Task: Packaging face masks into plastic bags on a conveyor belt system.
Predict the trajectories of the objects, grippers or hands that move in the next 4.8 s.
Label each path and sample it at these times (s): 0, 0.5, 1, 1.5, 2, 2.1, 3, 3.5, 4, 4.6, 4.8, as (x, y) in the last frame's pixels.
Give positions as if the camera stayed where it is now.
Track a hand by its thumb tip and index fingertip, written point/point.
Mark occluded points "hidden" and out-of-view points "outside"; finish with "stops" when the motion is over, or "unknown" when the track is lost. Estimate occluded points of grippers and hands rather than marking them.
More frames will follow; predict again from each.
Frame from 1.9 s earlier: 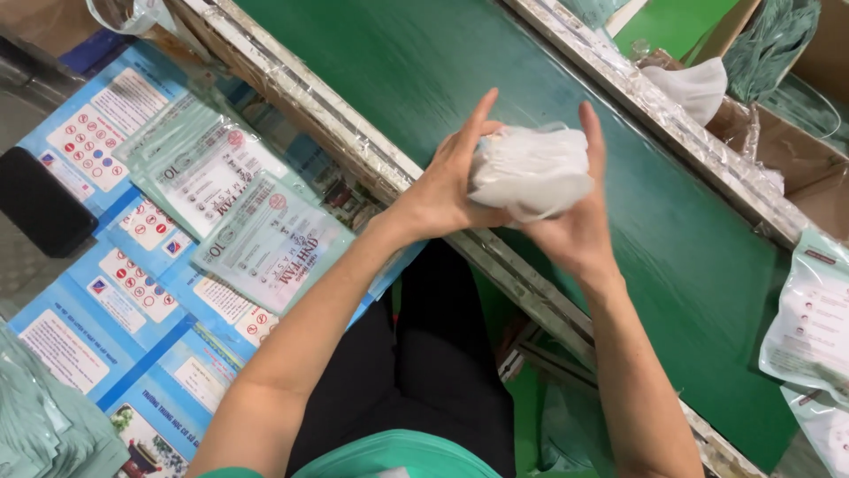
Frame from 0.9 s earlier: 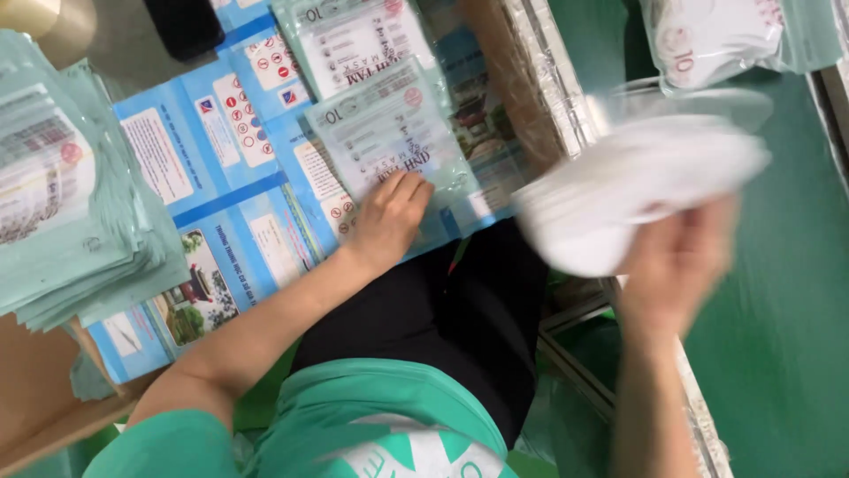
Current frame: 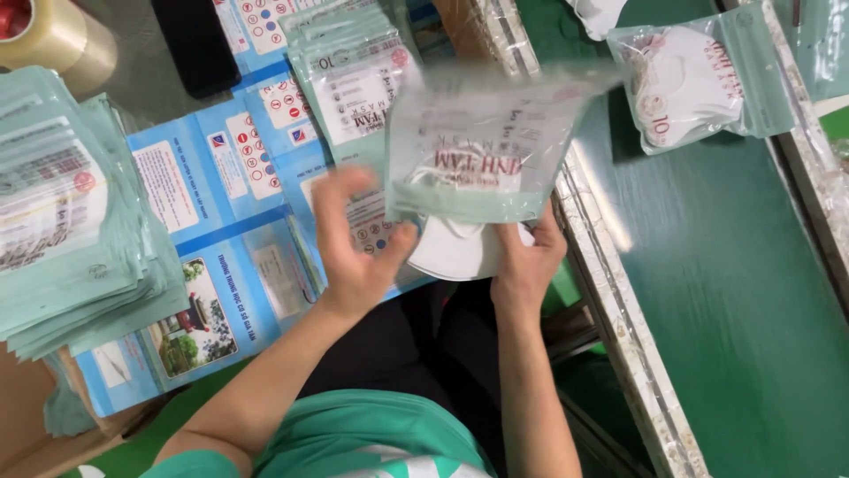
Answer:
stack of white face masks: (462, 232) (438, 192) (443, 203) (479, 270) (495, 278) (499, 280) outside stops
mint green printed zip bag: (480, 149) (416, 145) (445, 203) (495, 252) (509, 264) (509, 269) outside stops
stack of white face masks: hidden hidden hidden hidden hidden hidden hidden outside outside (679, 152) (681, 166)
left hand: (431, 220)/(408, 201) (419, 203)/(412, 181) (484, 339)/(494, 321) (443, 224)/(446, 210) (485, 242)/(489, 235) (505, 263)/(506, 262) (571, 166)/(599, 113) outside unknown
right hand: (484, 209)/(499, 185) (468, 225)/(471, 207) (489, 237)/(499, 218) (574, 251)/(593, 236) (552, 257)/(550, 254) (534, 266)/(532, 263) (614, 223)/(627, 198) (606, 204)/(610, 184) (604, 205)/(605, 190) (639, 230)/(676, 179) (656, 223)/(682, 197)

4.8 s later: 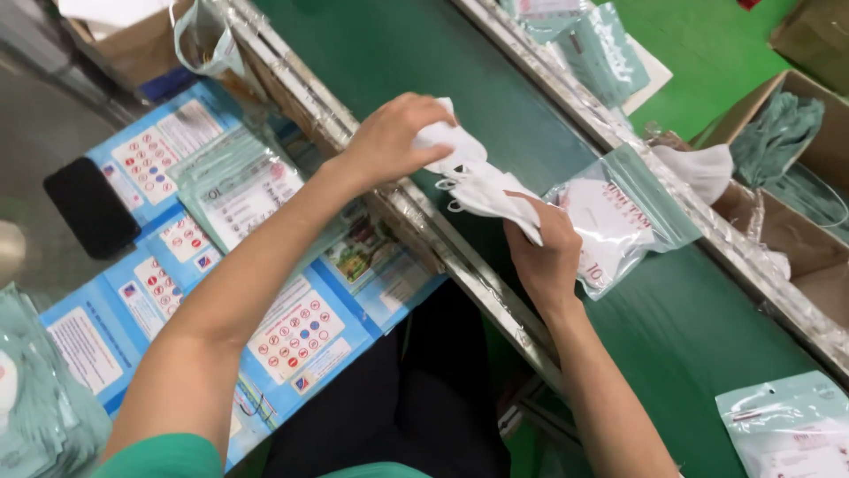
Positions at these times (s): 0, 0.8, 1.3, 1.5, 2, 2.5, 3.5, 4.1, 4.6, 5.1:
stack of white face masks: (480, 179) (553, 168) (537, 187) (537, 190) (517, 205) (460, 203) (289, 272) (316, 251) (323, 272) (345, 297)
mint green printed zip bag: (245, 199) (245, 199) (245, 199) (245, 199) (245, 199) (226, 226) (238, 211) (233, 213) (321, 266) (351, 286)
left hand: (452, 158)/(456, 134) (513, 184)/(516, 146) (517, 238)/(504, 112) (510, 244)/(497, 115) (498, 246)/(492, 132) (308, 248)/(304, 240) (284, 264)/(276, 266) (300, 254)/(296, 240) (374, 348)/(375, 329) (293, 289)/(290, 270)
right hand: (505, 224)/(509, 198) (544, 203)/(588, 166) (501, 222)/(605, 152) (504, 225)/(603, 150) (486, 227)/(552, 154) (509, 208)/(511, 185) (330, 257)/(335, 245) (372, 261)/(370, 262) (385, 275)/(386, 262) (447, 265)/(451, 249)

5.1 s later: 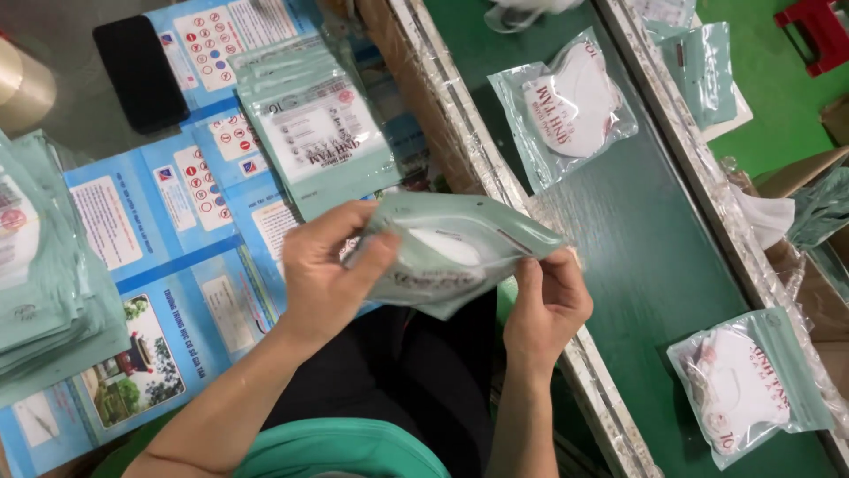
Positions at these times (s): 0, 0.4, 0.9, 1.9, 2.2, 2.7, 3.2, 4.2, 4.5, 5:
stack of white face masks: (444, 259) (454, 293) (503, 316) outside outside outside hidden hidden hidden hidden
mint green printed zip bag: (454, 250) (465, 283) (509, 308) outside outside outside hidden hidden hidden hidden
small stack of empty zip bags: (316, 126) (316, 126) (316, 126) (316, 158) (329, 167) (358, 180) (337, 182) stops
zip bag filled with white masks: (746, 385) (746, 385) (746, 385) (746, 385) (746, 385) (765, 435) outside outside hidden hidden
zip bag filled with white masks: (564, 106) (564, 106) (564, 106) (564, 106) (564, 106) (564, 106) (564, 106) (564, 106) (564, 106) (638, 251)
mint green printed zip bag: (321, 135) (321, 135) (321, 135) (319, 164) (335, 172) (365, 188) (347, 196) stops
left hand: (394, 235)/(396, 216) (433, 257)/(438, 243) (463, 282)/(464, 261) (289, 163)/(285, 150) (302, 170)/(310, 147) (366, 185)/(362, 132) (539, 297)/(576, 266) (617, 311)/(628, 289) (613, 307)/(622, 284) (523, 96)/(530, 38)
right hand: (529, 258)/(541, 244) (528, 261)/(526, 263) (528, 312)/(530, 305) (363, 177)/(383, 140) (436, 230)/(452, 169) (678, 411)/(725, 386) outside outside unknown

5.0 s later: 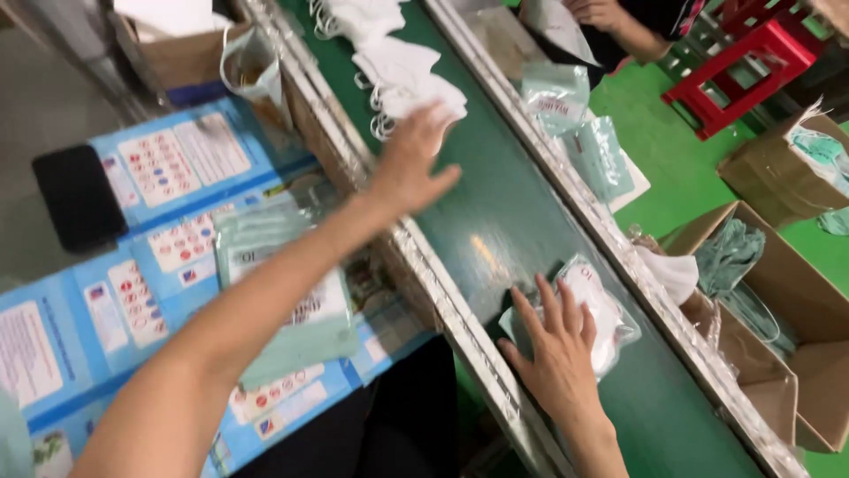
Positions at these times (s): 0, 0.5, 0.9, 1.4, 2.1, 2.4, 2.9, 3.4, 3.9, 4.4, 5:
zip bag filled with white masks: (581, 319) (702, 461) outside outside outside outside hidden hidden hidden hidden hidden
stack of white face masks: (409, 82) (511, 214) (572, 304) (643, 314) (608, 300) (572, 297) (553, 294) (319, 364) (308, 355) (311, 350) (318, 317)
mint green printed zip bag: (288, 299) (288, 299) (288, 299) (288, 299) (288, 299) (288, 299) (265, 280) (274, 268) (272, 268) (272, 269) (298, 249)
left hand: (456, 170)/(455, 118) (514, 241)/(499, 202) (536, 296)/(547, 258) (571, 289)/(592, 264) (554, 337)/(564, 248) (536, 320)/(546, 246) (308, 327)/(309, 322) (299, 335)/(305, 322) (286, 337)/(298, 319) (288, 313)/(283, 312) (331, 321)/(321, 297)

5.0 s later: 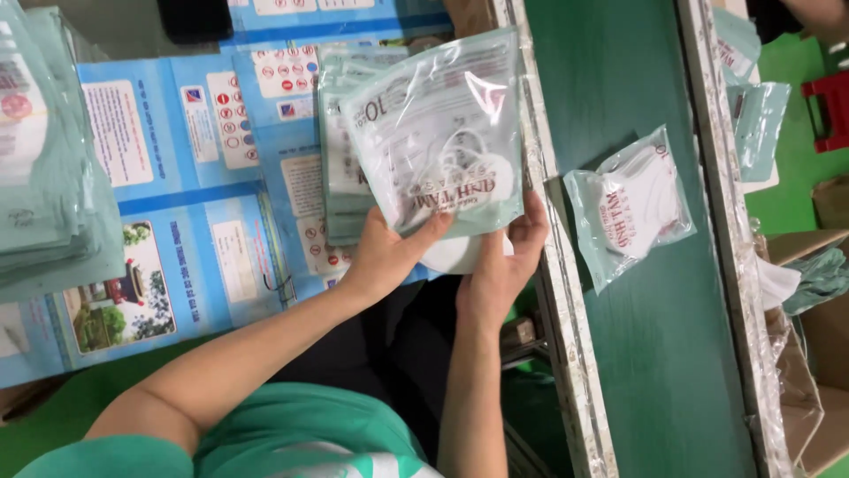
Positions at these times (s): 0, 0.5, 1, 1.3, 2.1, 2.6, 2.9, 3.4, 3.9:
stack of white face masks: (458, 206) (460, 192) (481, 250) (458, 306) (584, 322) hidden hidden hidden hidden
mint green printed zip bag: (442, 139) (455, 182) (509, 246) (483, 289) (590, 320) (650, 329) (665, 341) stops
left hand: (447, 220)/(439, 195) (475, 310)/(466, 294) (456, 239)/(468, 220) (450, 233)/(453, 233) (430, 159)/(412, 95) unknown
right hand: (487, 216)/(512, 196) (492, 247)/(485, 244) (547, 271)/(585, 249) (558, 272)/(552, 267) (556, 347)/(569, 321) (614, 321)/(629, 312) (587, 303)/(597, 291) (583, 320)/(598, 304) (370, 209)/(410, 165)

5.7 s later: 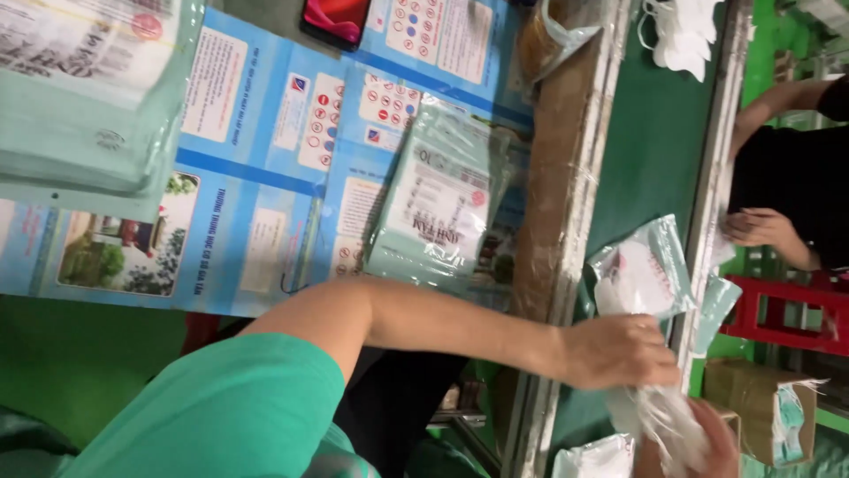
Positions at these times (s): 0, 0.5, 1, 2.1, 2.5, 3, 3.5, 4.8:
stack of white face masks: (659, 414) (696, 434) (647, 466) (689, 463) (688, 471) (508, 324) (516, 339) (708, 461)
mint green printed zip bag: (436, 212) (436, 212) (436, 212) (436, 212) (436, 228) (445, 221) (470, 225) (541, 332)
left hand: (653, 380)/(674, 380) (656, 421)/(691, 405) (596, 472)/(699, 412) (611, 448)/(675, 405) (464, 301)/(477, 297) (439, 286)/(457, 279) (495, 295)/(499, 290) (497, 461)/(511, 448)

